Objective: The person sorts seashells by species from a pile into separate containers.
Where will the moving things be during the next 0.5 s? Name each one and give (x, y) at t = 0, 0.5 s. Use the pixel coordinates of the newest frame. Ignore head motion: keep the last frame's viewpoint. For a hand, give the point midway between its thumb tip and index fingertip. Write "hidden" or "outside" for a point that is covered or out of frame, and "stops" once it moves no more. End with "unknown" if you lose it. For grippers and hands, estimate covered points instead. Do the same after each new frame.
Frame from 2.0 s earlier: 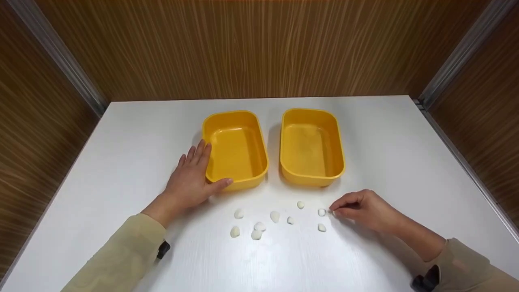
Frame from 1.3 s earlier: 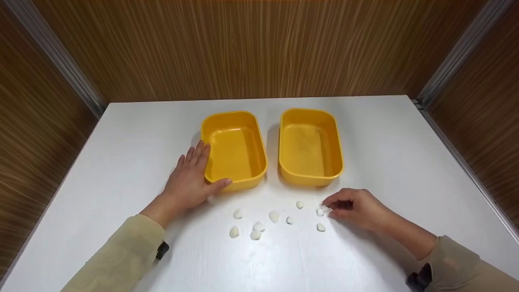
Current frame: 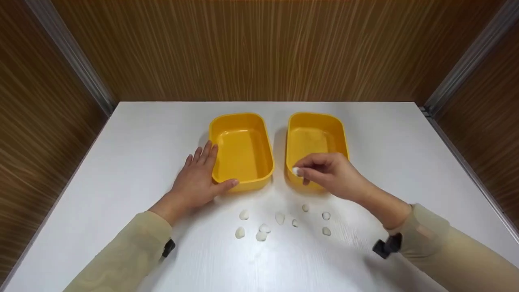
small white seashell: (297, 171) (259, 146)
right hand: (302, 173) (263, 144)

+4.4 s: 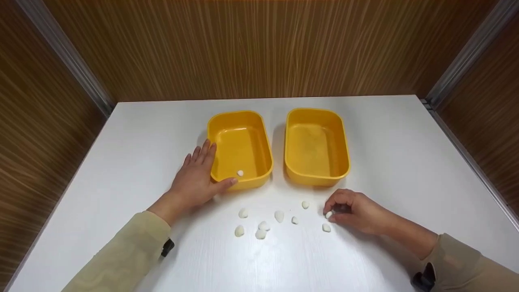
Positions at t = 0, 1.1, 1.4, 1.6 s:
small white seashell: (328, 215) (330, 206) (317, 188) (305, 172)
right hand: (331, 215) (334, 206) (322, 190) (311, 173)

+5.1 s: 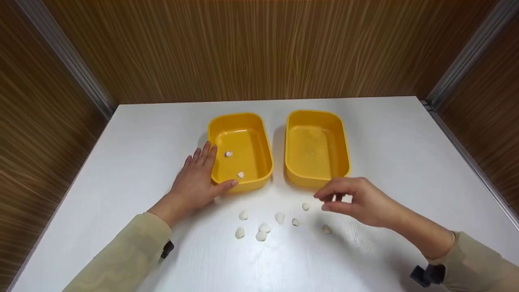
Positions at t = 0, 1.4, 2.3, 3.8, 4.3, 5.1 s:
right hand: (323, 202) (328, 230) (329, 230) (327, 227) (328, 221) (329, 223)

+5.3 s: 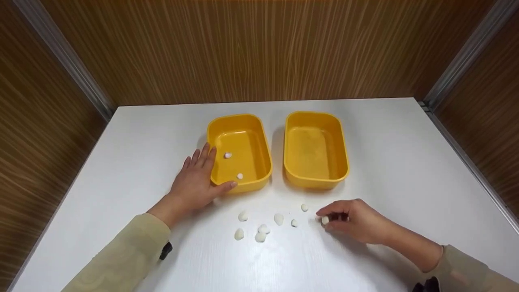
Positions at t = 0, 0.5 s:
small cream seashell: (324, 220) (301, 186)
right hand: (326, 220) (305, 187)

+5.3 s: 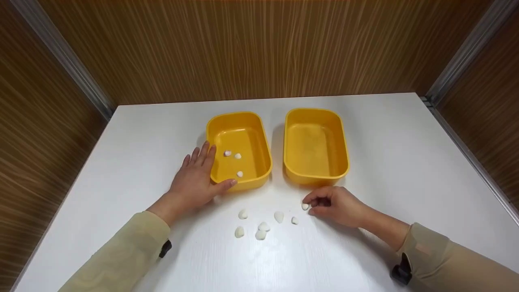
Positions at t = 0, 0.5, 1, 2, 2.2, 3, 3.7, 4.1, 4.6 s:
small cream seashell: (305, 206) (306, 207) (305, 209) (304, 212) (304, 213) (308, 209) (304, 205) (283, 168) (252, 144)
right hand: (311, 207) (311, 208) (311, 209) (309, 210) (308, 212) (312, 209) (307, 204) (287, 169) (255, 145)

